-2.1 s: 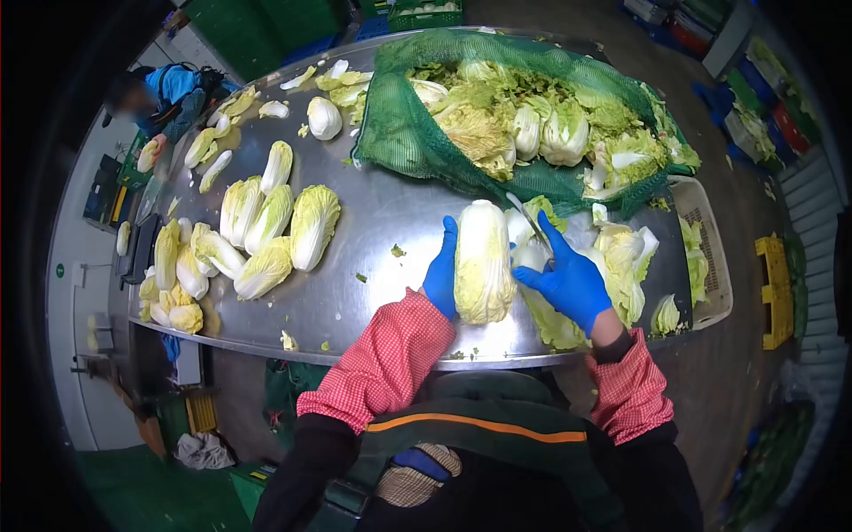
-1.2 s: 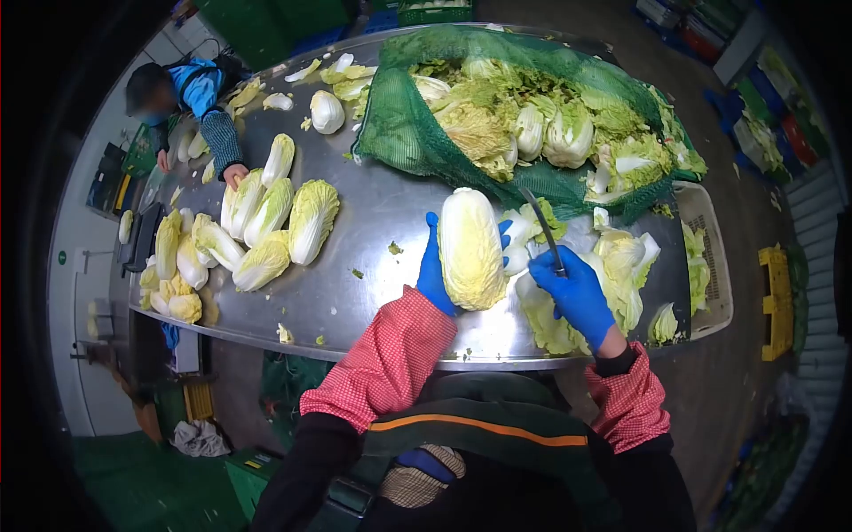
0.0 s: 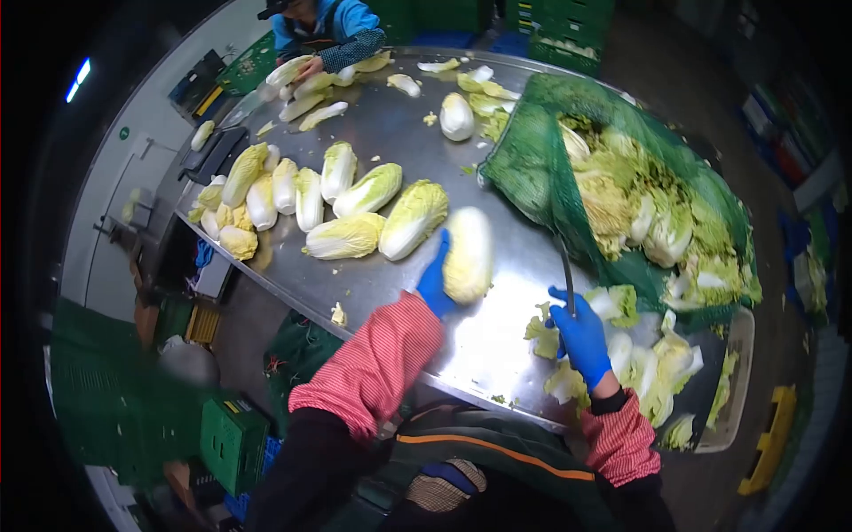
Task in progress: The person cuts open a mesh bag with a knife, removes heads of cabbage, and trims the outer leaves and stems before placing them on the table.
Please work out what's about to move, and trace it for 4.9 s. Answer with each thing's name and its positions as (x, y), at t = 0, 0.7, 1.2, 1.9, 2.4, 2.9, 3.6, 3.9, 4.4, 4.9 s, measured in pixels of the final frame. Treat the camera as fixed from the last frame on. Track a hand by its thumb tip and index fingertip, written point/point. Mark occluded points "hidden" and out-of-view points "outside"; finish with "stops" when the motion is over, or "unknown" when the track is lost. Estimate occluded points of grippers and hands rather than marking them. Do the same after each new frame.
curved knife: (566, 270) (558, 316) (589, 323) (672, 356) (717, 374) (700, 363) (680, 348) stops
pale trimmed cabbage: (467, 254) (409, 145) stops
green-white napa cabbage: (710, 279) (710, 279) (710, 279) (707, 277) (679, 299) (657, 320) (629, 336) (639, 340) (632, 344) (641, 341)
pile of loose cabbage leaves: (636, 356) (626, 368) (621, 371) (719, 373) (718, 382) stops
left hand: (443, 236)/(472, 233) (417, 230)/(406, 187) (485, 172)/(474, 140) (744, 285)/(745, 262) (704, 304)/(707, 282) (688, 350)/(686, 292) (649, 363)/(649, 312) (651, 366)/(662, 314) (629, 318)/(631, 285) (662, 366)/(656, 315)
right hand: (554, 311)/(553, 295) (550, 326)/(557, 319) (588, 352)/(605, 324) (732, 371)/(746, 359) (711, 378)/(719, 367) (692, 373)/(694, 361) (672, 369)/(672, 368) (666, 354)/(663, 354) (677, 354)/(679, 349) (675, 361)/(668, 360)

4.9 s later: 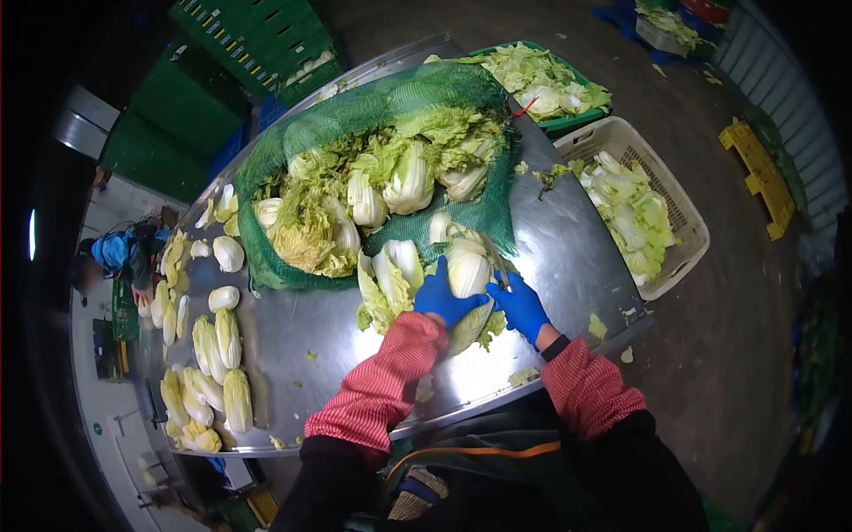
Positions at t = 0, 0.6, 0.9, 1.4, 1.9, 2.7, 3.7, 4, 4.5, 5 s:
curved knife: (497, 263) (456, 242) (444, 262) (415, 276) (405, 284) (406, 284) (411, 299) (423, 292) (476, 262) (391, 297)
green-white napa cabbage: (467, 282) (424, 306) (426, 314) (418, 321) (410, 325) (409, 329) (410, 335) (416, 333) (409, 339) (408, 349)
left hand: (484, 299)/(441, 260) (375, 286)/(423, 271) (400, 300)/(414, 284) (351, 300)/(406, 281) (388, 320)/(383, 293) (360, 310)/(397, 293) (377, 326)/(370, 293) (384, 329)/(372, 293) (359, 316)/(411, 305) (369, 327)/(400, 308)
right hand: (487, 287)/(495, 281) (444, 296)/(457, 261) (439, 314)/(445, 290) (406, 327)/(417, 296) (418, 330)/(414, 290) (409, 336)/(410, 294) (413, 350)/(420, 311) (421, 343)/(427, 305) (475, 309)/(473, 279) (405, 355)/(404, 308)

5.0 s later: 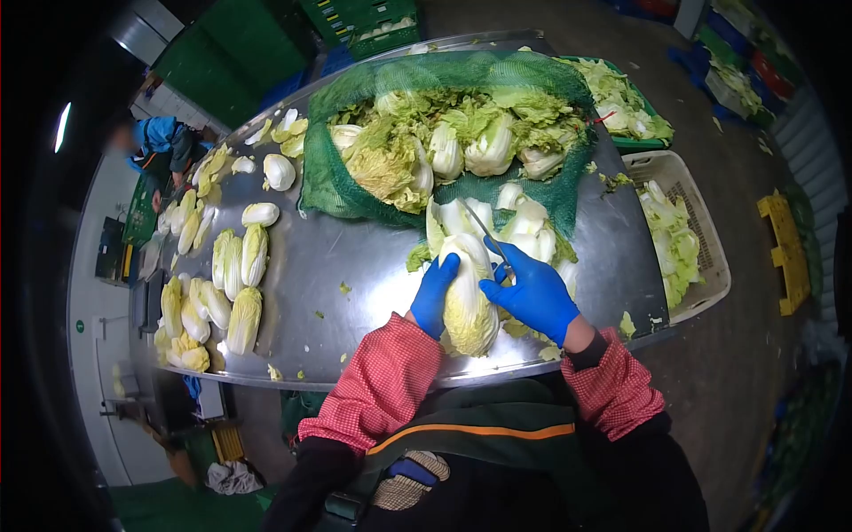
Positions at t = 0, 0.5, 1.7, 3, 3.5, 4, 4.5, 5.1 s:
curved knife: (483, 229) (529, 225) (482, 239) (322, 261) (394, 229) (358, 278) hidden hidden
green-white napa cabbage: (467, 293) (467, 309) (466, 303) (351, 299) (375, 317) (383, 321) (269, 271) (296, 210)
pile of loose cabbage leaves: (519, 237) (519, 237) (519, 237) (519, 237) (519, 237) (519, 237) (453, 264) (581, 222)
left hand: (451, 253)/(476, 249) (436, 256)/(487, 265) (424, 260)/(476, 265) (300, 286)/(326, 273) (321, 299)/(366, 291) (336, 317)/(379, 295) (236, 269)/(258, 251) (399, 129)/(362, 108)
right hand: (483, 287)/(490, 244) (529, 273)/(519, 253) (482, 287)/(473, 257) (320, 299)/(333, 277) (408, 266)/(407, 246) (396, 290)/(387, 282) (401, 303)/(411, 258) (552, 277)/(570, 251)

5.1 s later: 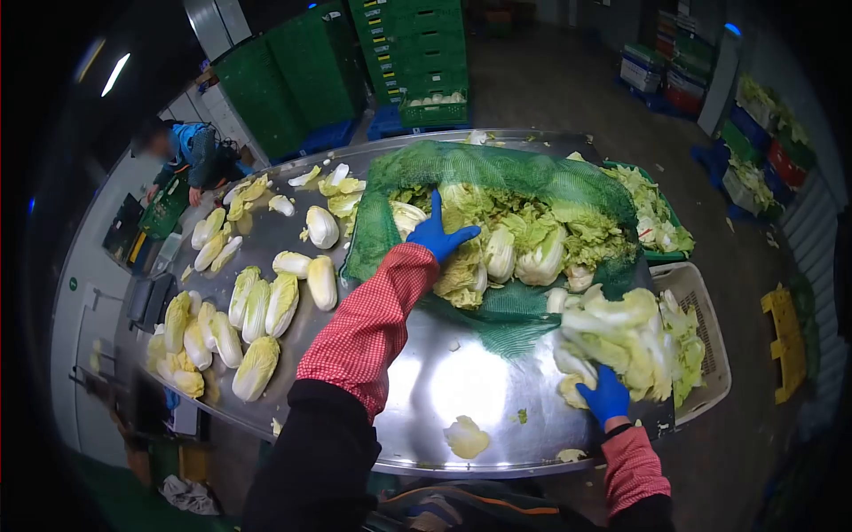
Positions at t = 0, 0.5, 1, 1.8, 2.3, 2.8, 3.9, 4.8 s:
curved knife: hidden (538, 340) (534, 369) (527, 370) (683, 341) (598, 346) (560, 373) (523, 355)
yellowish wilted cabbage: (455, 259) (406, 331) (389, 326) (484, 406) (630, 360) (648, 329) stops
large napa cabbage: (469, 219) (469, 219) (469, 219) (469, 219) (469, 219) (468, 259) (452, 269) (453, 357)
left hand: (473, 231)/(436, 197) (416, 319)/(379, 290) (394, 314)/(347, 319) (488, 413)/(466, 368) (633, 334)/(627, 329) (477, 234)/(446, 216) (464, 220)/(438, 222) (420, 376)/(416, 385)
right hand: (581, 387)/(600, 364) (534, 361)/(538, 345) (536, 389)/(534, 385) (521, 395)/(525, 390) (673, 356)/(662, 353) (590, 368)/(586, 362) (561, 396)/(558, 396) (524, 384)/(519, 376)

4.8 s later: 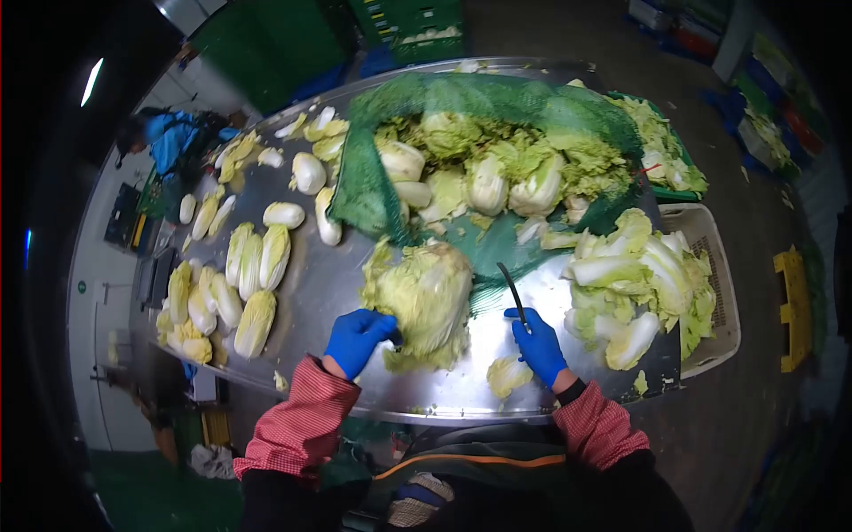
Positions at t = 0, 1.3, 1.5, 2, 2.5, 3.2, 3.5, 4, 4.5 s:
curved knife: (514, 295) hidden hidden (477, 273) (495, 292) (445, 258) (458, 264) (484, 302) (489, 295)
large napa cabbage: (426, 301) (427, 318) (439, 316) (443, 319) (432, 319) (423, 310) (432, 308) (414, 298) (451, 334)
left hand: (394, 322)/(393, 331) (407, 323)/(381, 282) (428, 357)/(386, 306) (435, 342)/(397, 291) (384, 313)/(359, 288) (382, 294)/(343, 260) (418, 300)/(403, 278) (418, 291)/(402, 258) (456, 363)/(431, 296)
right hand: (515, 327)/(511, 318) (480, 297)/(481, 293) (481, 301)/(484, 297) (471, 300)/(487, 287) (488, 323)/(495, 313) (436, 291)/(455, 274) (459, 295)/(469, 274) (482, 315)/(485, 296) (491, 326)/(491, 305)

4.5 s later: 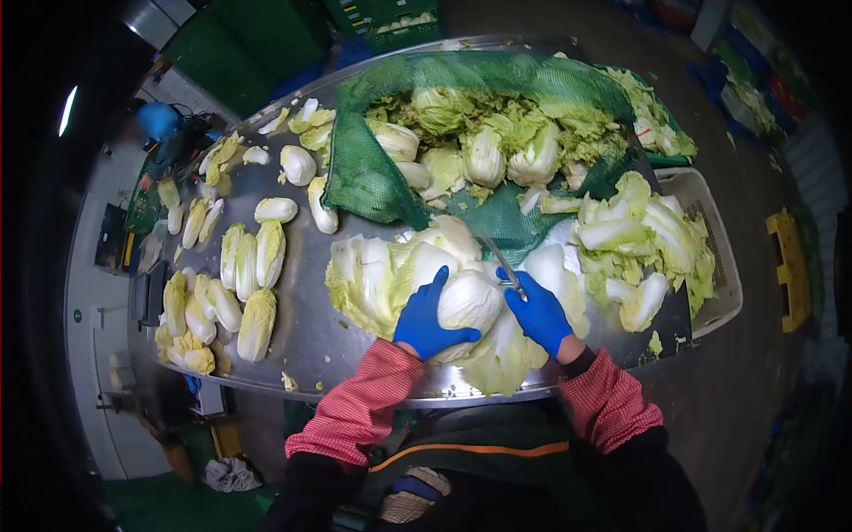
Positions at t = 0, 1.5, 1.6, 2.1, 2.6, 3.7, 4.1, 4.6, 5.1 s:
curved knife: (502, 263) (501, 283) (499, 284) (507, 274) (528, 285) (479, 261) (500, 271) (526, 254) (495, 290)
large napa cabbage: (463, 310) (466, 316) (465, 319) (462, 318) (480, 310) (451, 313) (473, 322) (438, 301) (459, 315)
left hand: (475, 337)/(441, 271) (475, 328)/(442, 277) (471, 326)/(440, 278) (428, 276)/(421, 270) (492, 309)/(464, 266) (457, 329)/(434, 254) (476, 330)/(453, 269) (400, 270)/(448, 258) (455, 317)/(445, 272)
right hand: (507, 295)/(505, 274) (527, 306)/(526, 303) (524, 310)/(526, 307) (493, 301)/(509, 293) (520, 324)/(529, 312) (479, 322)/(488, 260) (504, 318)/(504, 276) (510, 304)/(537, 251) (478, 330)/(495, 269)

